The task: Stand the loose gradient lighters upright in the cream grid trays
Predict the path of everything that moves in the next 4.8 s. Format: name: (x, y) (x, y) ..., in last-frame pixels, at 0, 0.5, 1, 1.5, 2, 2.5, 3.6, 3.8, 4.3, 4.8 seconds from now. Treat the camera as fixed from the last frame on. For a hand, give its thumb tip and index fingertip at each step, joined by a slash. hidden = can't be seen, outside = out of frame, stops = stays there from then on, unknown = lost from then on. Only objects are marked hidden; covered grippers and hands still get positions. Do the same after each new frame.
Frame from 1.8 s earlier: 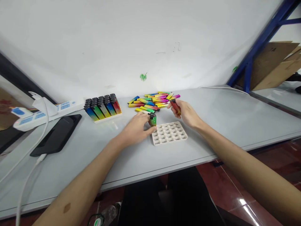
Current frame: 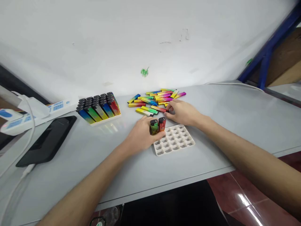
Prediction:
red gradient lighter: (159, 109) (170, 108) (179, 107) (180, 107) (179, 106) (176, 107) (166, 121) (166, 121) (165, 123) (165, 123)
silver-gold gradient lighter: (144, 112) (144, 112) (144, 112) (144, 112) (144, 112) (144, 112) (144, 112) (144, 112) (144, 112) (159, 110)
left hand: (165, 132)/(158, 130) (162, 132)/(155, 131) (161, 134)/(155, 132) (162, 133)/(155, 131) (161, 134)/(154, 131) (161, 133)/(155, 130) (160, 133)/(154, 131) (161, 133)/(153, 130) (139, 122)/(147, 112) (143, 122)/(155, 118)
right hand: (165, 114)/(168, 112) (172, 106)/(174, 106) (177, 91)/(171, 109) (176, 96)/(182, 111) (177, 95)/(181, 112) (174, 95)/(172, 113) (162, 118)/(167, 113) (164, 120)/(170, 116) (169, 103)/(166, 118) (163, 120)/(163, 118)

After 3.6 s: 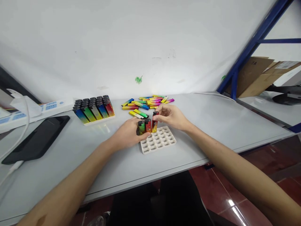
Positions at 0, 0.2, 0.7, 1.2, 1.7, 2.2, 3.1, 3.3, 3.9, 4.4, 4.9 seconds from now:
silver-gold gradient lighter: (136, 115) (136, 115) (136, 115) (150, 113) (160, 111) (166, 111) (172, 106) (170, 106) (169, 110) (163, 116) (161, 120)
green gradient lighter: (141, 114) (141, 114) (141, 114) (141, 114) (143, 112) (137, 119) (137, 119) (138, 119) (139, 118) stops
left hand: (150, 132)/(145, 131) (151, 133)/(144, 130) (132, 123)/(139, 115) (135, 123)/(147, 120) (134, 123)/(140, 116) (136, 122)/(135, 120) (135, 121)/(136, 120) (134, 122)/(136, 120) (136, 121)/(138, 120) stops
right hand: (152, 119)/(156, 115) (153, 120)/(158, 118) (158, 107)/(156, 119) (153, 122)/(153, 121) (162, 106)/(163, 105) (163, 102)/(161, 104) (169, 96)/(174, 109) (168, 96)/(173, 111) (168, 96)/(167, 113) (159, 111)/(162, 114) (161, 114)/(162, 115)

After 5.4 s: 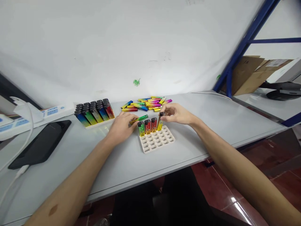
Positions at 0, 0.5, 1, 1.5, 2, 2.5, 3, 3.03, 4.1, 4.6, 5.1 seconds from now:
green gradient lighter: (141, 119) (143, 117) (150, 112) (167, 108) (167, 109) (165, 111) (163, 121) stops
blue gradient lighter: (142, 107) (142, 107) (142, 107) (142, 107) (142, 107) (142, 107) (142, 107) (142, 107) (142, 107) (144, 110) (152, 115)
red gradient lighter: (130, 110) (130, 110) (130, 110) (130, 110) (130, 110) (130, 110) (130, 110) (130, 110) (130, 110) (128, 112) (126, 115)
left hand: (138, 121)/(139, 121) (139, 121)/(141, 119) (140, 120)/(145, 117) (135, 125)/(141, 122) (135, 125)/(141, 123) (135, 125)/(141, 123) (136, 125)/(140, 123) (136, 125)/(140, 123) (138, 125)/(142, 123) (140, 111)/(144, 110) (150, 116)/(149, 116)
right hand: (160, 120)/(162, 116) (159, 108)/(158, 115) (154, 109)/(155, 110) (164, 100)/(167, 111) (164, 101)/(168, 112) (163, 101)/(160, 111) (159, 114)/(163, 116) (159, 114)/(163, 116) (160, 108)/(164, 116) (159, 110)/(162, 114) (158, 118)/(154, 114)

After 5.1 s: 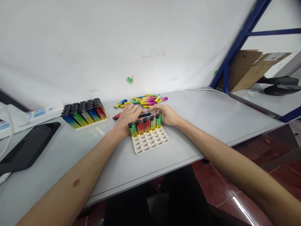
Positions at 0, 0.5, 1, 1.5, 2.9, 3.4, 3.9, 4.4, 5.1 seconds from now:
blue gradient lighter: (145, 115) (155, 104) (164, 105) (163, 105) hidden (158, 98) (132, 133) (133, 133) (134, 133)
red gradient lighter: (118, 116) (123, 111) (131, 114) (132, 112) (133, 119) (132, 118) (132, 114) (133, 110) (136, 112)
left hand: (144, 115)/(143, 115) (127, 112)/(124, 111) (129, 118)/(132, 114) (128, 116)/(128, 110) (130, 127)/(137, 121) (134, 121)/(137, 118) (136, 115)/(137, 116) (136, 111)/(138, 111) (138, 111)/(139, 108)
right hand: (153, 117)/(149, 113) (158, 98)/(160, 102) (162, 97)/(158, 102) (160, 95)/(161, 109) (152, 106)/(157, 111) (157, 97)/(160, 95) (132, 135)/(131, 131) (131, 135)/(135, 132) (148, 106)/(150, 108)

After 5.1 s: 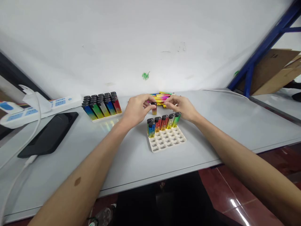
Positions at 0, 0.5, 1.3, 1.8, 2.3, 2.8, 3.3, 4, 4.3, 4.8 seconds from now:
red gradient lighter: (154, 108) (169, 103) (173, 104) (173, 105) (173, 104) (182, 96) (166, 119) (158, 128) stops
magenta gradient lighter: (145, 102) (145, 102) (145, 102) (146, 110) (149, 112) (150, 111) (152, 111) (152, 110) (154, 109) (159, 108)
left hand: (155, 107)/(155, 104) (149, 107)/(152, 99) (145, 111)/(143, 103) (147, 111)/(142, 112) (149, 115)/(146, 114) (151, 113)/(147, 112) (151, 114)/(149, 114) (154, 113)/(152, 114) (155, 112)/(154, 111) (159, 111)/(158, 110)
right hand: (164, 103)/(165, 105) (166, 104)/(167, 104) (173, 93)/(178, 109) (174, 94)/(179, 110) (175, 94)/(175, 110) (182, 87)/(182, 91) (162, 120)/(166, 110) (158, 123)/(160, 126) (183, 94)/(176, 103) (163, 110)/(163, 109)

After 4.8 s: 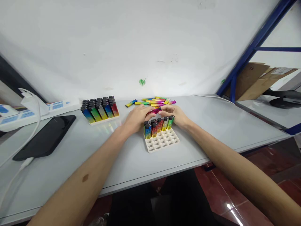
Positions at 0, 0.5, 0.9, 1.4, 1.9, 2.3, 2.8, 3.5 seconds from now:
magenta gradient lighter: (156, 111) (177, 104) (173, 107) (176, 106) (176, 107) (175, 105) (169, 115) (162, 126)
left hand: (156, 114)/(155, 113) (149, 120)/(151, 117) (148, 122)/(151, 118) (148, 123)/(151, 118) (148, 123)/(151, 118) (149, 123)/(151, 119) (149, 123)/(151, 120) (150, 123)/(150, 121)
right hand: (159, 113)/(159, 112) (177, 96)/(174, 103) (169, 98)/(172, 106) (176, 98)/(177, 109) (174, 100)/(176, 110) (171, 97)/(175, 106) (168, 107)/(169, 104) (164, 127)/(162, 121)

